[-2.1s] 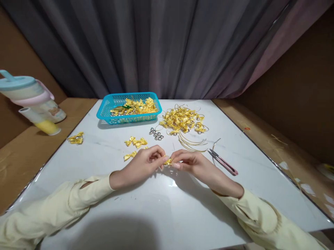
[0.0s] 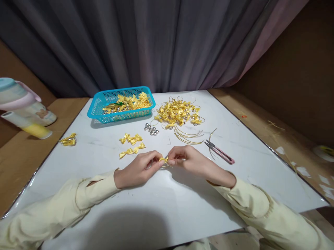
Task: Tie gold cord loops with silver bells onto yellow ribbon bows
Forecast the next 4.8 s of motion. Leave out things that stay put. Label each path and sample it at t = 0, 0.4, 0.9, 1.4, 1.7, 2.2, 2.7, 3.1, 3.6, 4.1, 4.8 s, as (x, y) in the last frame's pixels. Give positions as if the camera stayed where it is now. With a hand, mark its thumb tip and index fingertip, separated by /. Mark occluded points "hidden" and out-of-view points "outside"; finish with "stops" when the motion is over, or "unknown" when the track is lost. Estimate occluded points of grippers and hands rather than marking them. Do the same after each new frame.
thin gold cord: (164, 167) (165, 167) (165, 168) (166, 171) (166, 174) (166, 175) (165, 178) (164, 179) (166, 168) (164, 166) (175, 181)
left hand: (163, 163)/(161, 165) (165, 161)/(160, 168) (166, 161)/(161, 168) (165, 161)/(160, 169) (165, 163)/(160, 171) (165, 165)/(161, 172) (166, 165)/(162, 172) (164, 163)/(161, 172) (163, 159)/(158, 167) (162, 164)/(161, 169) (160, 165)/(153, 164)
right hand: (171, 162)/(169, 165) (171, 162)/(168, 164) (171, 162)/(168, 164) (171, 159)/(169, 153) (177, 161)/(165, 153) (170, 163)/(170, 162) (169, 167)/(170, 161) (169, 166)/(169, 161) (169, 156)/(172, 150) (164, 161)/(166, 162) (167, 167)/(171, 170)

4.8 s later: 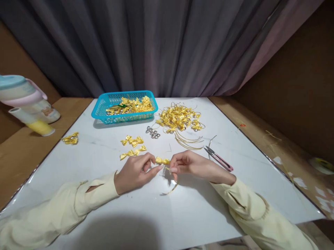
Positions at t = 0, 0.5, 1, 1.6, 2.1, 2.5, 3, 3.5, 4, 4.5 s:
thin gold cord: (175, 185) (178, 168) (161, 160) (160, 185) (159, 188) (158, 188) (159, 180) (160, 180) (160, 185) (159, 189)
left hand: (160, 168)/(154, 167) (158, 175)/(166, 173) (149, 164)/(155, 163) (155, 178)/(151, 195) (161, 191)/(154, 207) (159, 191)/(153, 201) (161, 173)/(157, 193) (160, 176)/(156, 186) (160, 182)/(156, 193) (159, 188)/(152, 200)
right hand: (168, 170)/(171, 174) (177, 163)/(177, 166) (170, 159)/(171, 162) (166, 179)/(164, 178) (162, 187)/(160, 186) (159, 185)/(159, 192) (160, 178)/(161, 185) (161, 177)/(162, 184) (163, 185)/(162, 188) (161, 191)/(159, 193)

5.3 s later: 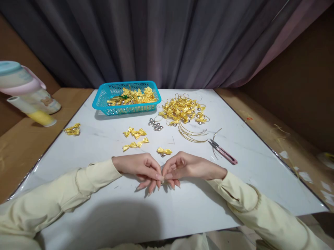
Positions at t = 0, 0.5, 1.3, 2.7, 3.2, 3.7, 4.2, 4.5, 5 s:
yellow ribbon bow with silver bell: (164, 151) (164, 151) (164, 151) (164, 151) (162, 149) (165, 147) (167, 144) (166, 146) (166, 142)
thin gold cord: (163, 180) (163, 179) (164, 176) (172, 142) (169, 152) (170, 150) (170, 150) hidden hidden
left hand: (164, 178)/(159, 188) (163, 179)/(159, 188) (165, 172)/(158, 184) (162, 141)/(160, 141) (164, 153)/(159, 152) (165, 148)/(164, 147) (162, 145)/(165, 147) (164, 145)/(166, 148) (164, 139)/(161, 145)
right hand: (165, 179)/(162, 182) (164, 179)/(162, 183) (166, 175)/(163, 178) (176, 141)/(180, 152) (172, 151)/(174, 159) (172, 148)/(170, 155) (173, 148)/(171, 152) (171, 146)/(169, 151) (170, 143)/(169, 149)

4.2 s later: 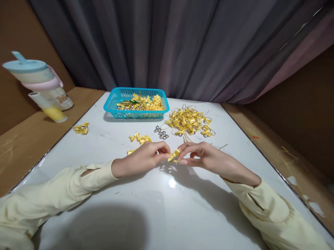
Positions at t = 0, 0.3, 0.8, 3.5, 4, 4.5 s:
yellow ribbon bow with silver bell: (174, 156) (173, 157) (173, 153) (173, 163) (174, 163) (173, 168)
thin gold cord: (176, 162) hidden hidden (174, 175) (175, 176) (171, 182)
left hand: (169, 155)/(171, 157) (170, 156)/(172, 159) (172, 150)/(167, 156) (174, 163)/(167, 169) (174, 163)/(167, 170) (174, 169)/(167, 174)

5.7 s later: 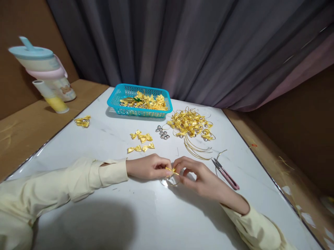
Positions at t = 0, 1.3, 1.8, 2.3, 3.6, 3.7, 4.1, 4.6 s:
yellow ribbon bow with silver bell: (172, 171) (171, 174) (170, 176) (171, 177) (173, 177) stops
left hand: (171, 174)/(167, 178) (172, 177)/(167, 182) (171, 182)/(167, 184) (171, 183)/(169, 185) (176, 178)/(168, 183) (176, 178)/(166, 183) (174, 178)/(167, 185) (175, 177)/(170, 184)
right hand: (177, 176)/(176, 179) (179, 178)/(176, 184) (181, 182)/(178, 189) (182, 183)/(182, 189) (185, 182)/(183, 187) (186, 183)/(183, 187) (187, 184)/(186, 187) (185, 182)/(183, 185)

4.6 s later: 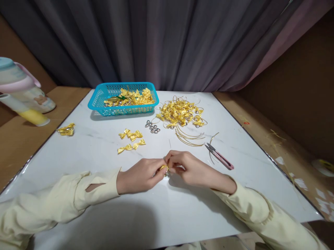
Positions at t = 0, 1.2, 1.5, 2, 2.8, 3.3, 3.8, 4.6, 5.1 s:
yellow ribbon bow with silver bell: (165, 169) (170, 178) (170, 178) (168, 173) (154, 142) (160, 151) (161, 155) stops
thin gold cord: hidden (168, 171) (168, 164) (169, 160) (159, 150) (164, 161) (165, 166) stops
left hand: (166, 169)/(162, 176) (165, 180)/(161, 186) (164, 183)/(160, 186) (162, 177)/(159, 182) (153, 143)/(152, 152) (157, 152)/(154, 162) (159, 154)/(155, 165) stops
right hand: (177, 172)/(174, 176) (169, 171)/(165, 174) (166, 160)/(164, 166) (170, 140)/(163, 136) (166, 186)/(163, 193) (169, 160)/(170, 171) (172, 162)/(172, 175) (173, 164)/(173, 178) (172, 165)/(172, 178)

